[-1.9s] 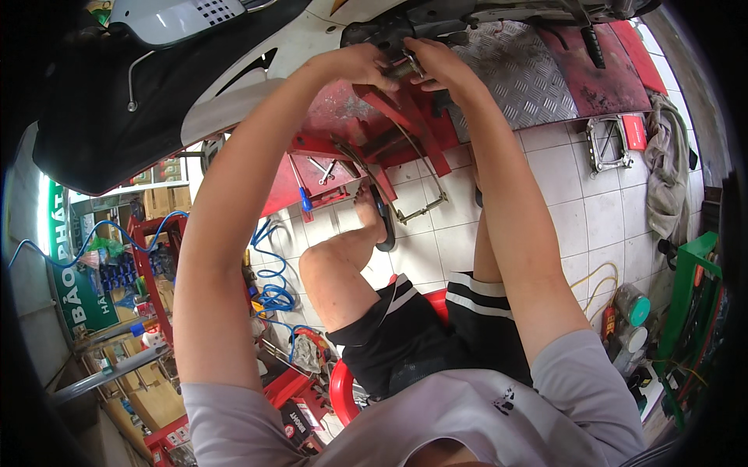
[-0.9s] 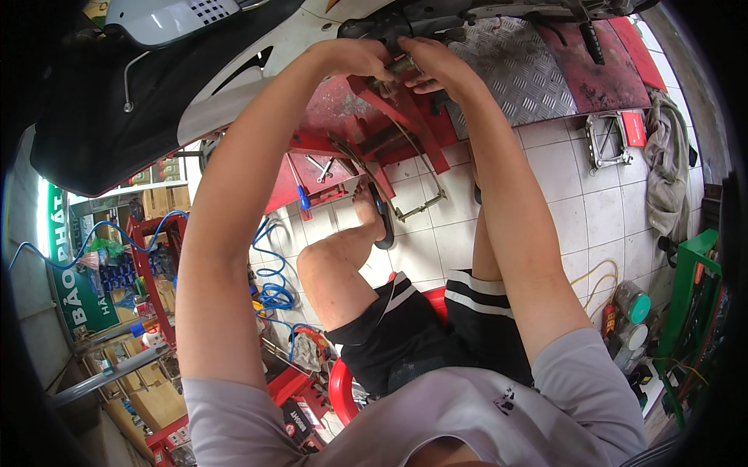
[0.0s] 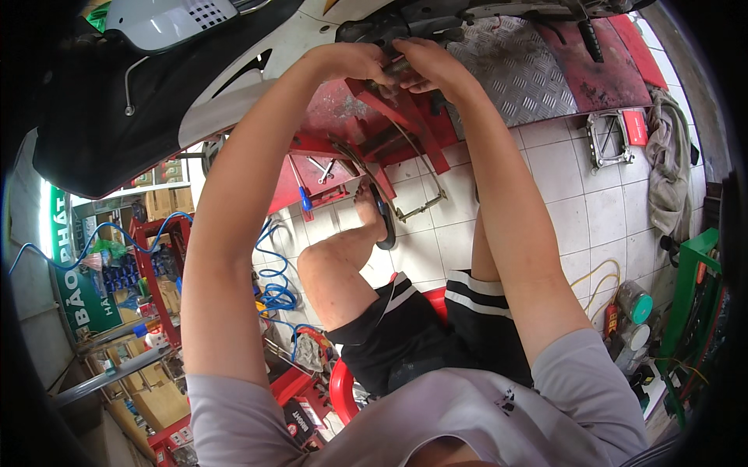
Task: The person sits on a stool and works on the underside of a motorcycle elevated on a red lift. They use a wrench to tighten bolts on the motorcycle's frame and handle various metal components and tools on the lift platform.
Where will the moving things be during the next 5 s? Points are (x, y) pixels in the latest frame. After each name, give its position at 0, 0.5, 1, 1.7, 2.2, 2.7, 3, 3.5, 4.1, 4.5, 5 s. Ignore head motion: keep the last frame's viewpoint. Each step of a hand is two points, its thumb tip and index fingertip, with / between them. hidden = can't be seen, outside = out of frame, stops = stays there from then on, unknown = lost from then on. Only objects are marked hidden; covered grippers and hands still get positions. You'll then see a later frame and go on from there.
metal sleeve with bolt: (397, 68) (398, 65) (401, 64) (413, 52) (326, 189) (343, 170) (329, 169) stops
red steel clamp arm: (313, 145) (313, 145) (313, 145) (313, 145) (313, 145) (313, 145) (313, 145) (313, 145) (331, 141) (330, 145) (317, 151)
left hand: (393, 89)/(388, 78) (391, 84)/(387, 68) (391, 80)/(387, 70) (405, 88)/(394, 66) (333, 194)/(332, 197) (341, 169)/(338, 171) (315, 146)/(321, 143) (324, 145)/(335, 139) (347, 150)/(349, 144) (351, 153)/(352, 148) (344, 159)/(342, 151)
right hand: (396, 42)/(396, 52) (399, 41)/(398, 48) (402, 37)/(401, 41) outside/(417, 7) (430, 16)/(416, 28) (409, 42)/(401, 53) (422, 101)/(430, 105) (381, 183)/(390, 160) (398, 188)/(397, 182) (388, 196)/(394, 187) (361, 170)/(364, 150)

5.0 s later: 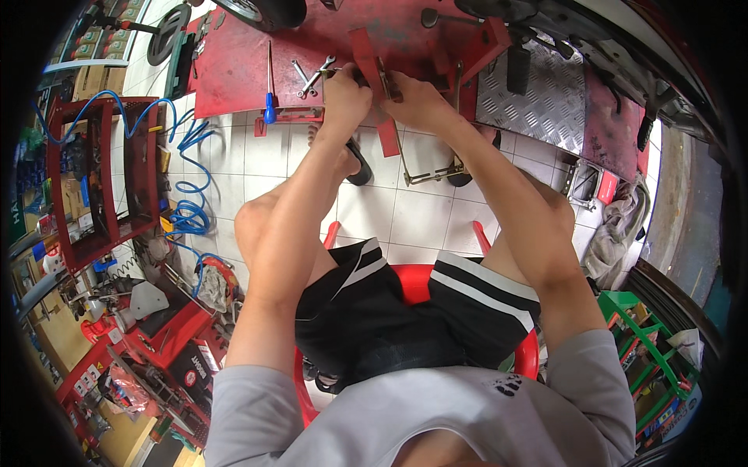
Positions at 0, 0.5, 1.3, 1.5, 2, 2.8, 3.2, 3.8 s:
red steel clamp arm: (366, 58) (372, 61) (381, 48) (382, 46) (378, 48) (388, 52) (386, 50) (382, 49)
left hand: (365, 82)/(365, 71) (366, 79)/(369, 80) (376, 72)/(379, 66) (376, 69)/(375, 66) (371, 66)/(376, 69) (370, 57)/(380, 74) (375, 62)/(383, 69) (376, 64)/(379, 59)
right hand: (383, 104)/(390, 83) (385, 107)/(389, 84) (388, 93)/(385, 74) (386, 95)/(386, 72) (390, 93)/(389, 71) (395, 90)/(395, 70) (400, 92)/(401, 69) (402, 88)/(405, 64)

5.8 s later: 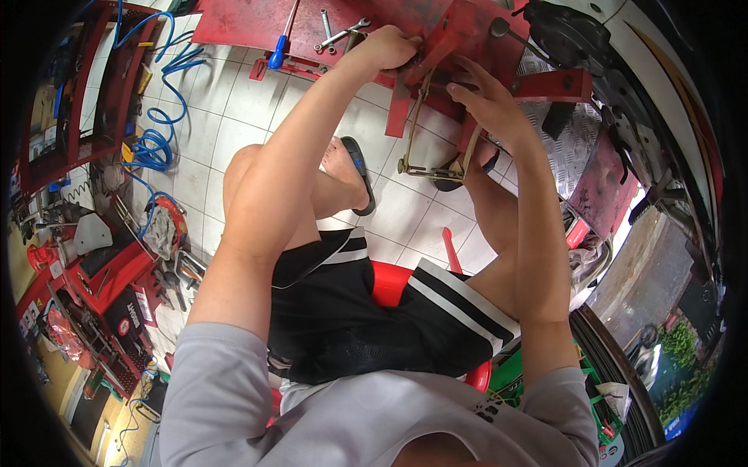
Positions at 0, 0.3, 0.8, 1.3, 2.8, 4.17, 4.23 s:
metal sleeve with bolt: (352, 41) (352, 41) (352, 41) (352, 41) (347, 35) (536, 144) (536, 144)
metal sleeve with bolt: hidden hidden hidden (367, 64) (356, 44) (544, 148) (544, 148)
red steel clamp arm: (552, 85) (552, 85) (552, 85) (552, 85) (552, 85) (524, 94) (525, 99)
left hand: (421, 43)/(418, 59) (424, 42)/(424, 54) (408, 48)/(396, 61) (419, 43)/(411, 59) (357, 53)/(345, 45) (501, 169)/(495, 154) (473, 162)/(465, 147)
right hand: (451, 88)/(459, 61) (449, 88)/(457, 62) (461, 77)/(450, 78) (440, 95)/(427, 111) (537, 124)/(530, 125) (694, 202)/(685, 186) (681, 192)/(666, 183)

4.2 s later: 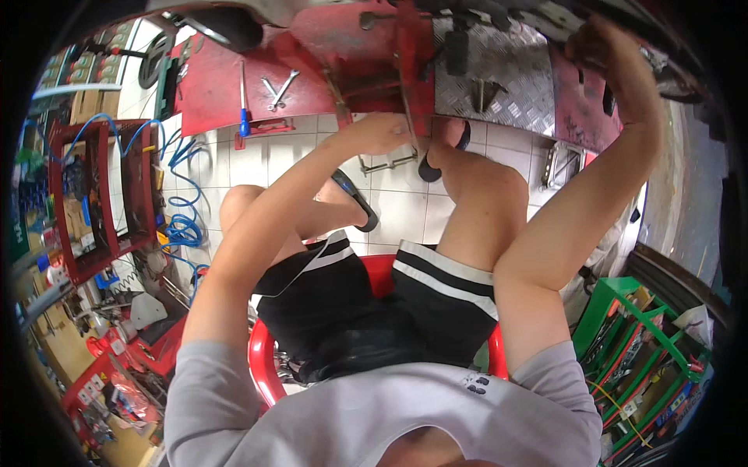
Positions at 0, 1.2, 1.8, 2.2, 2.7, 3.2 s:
red steel clamp arm: (414, 61) (390, 58) (392, 60) (383, 53) (386, 54) (403, 51)
left hand: (411, 139)/(404, 131) (370, 63)/(371, 58) (374, 62)/(370, 60) (371, 69)/(371, 62) (375, 70)/(377, 63) (380, 61)/(379, 57)
right hand: (597, 23)/(581, 31) (395, 63)/(398, 56) (398, 65)/(400, 58) (395, 67)/(398, 58) (398, 67)/(400, 59) (404, 62)/(397, 54)

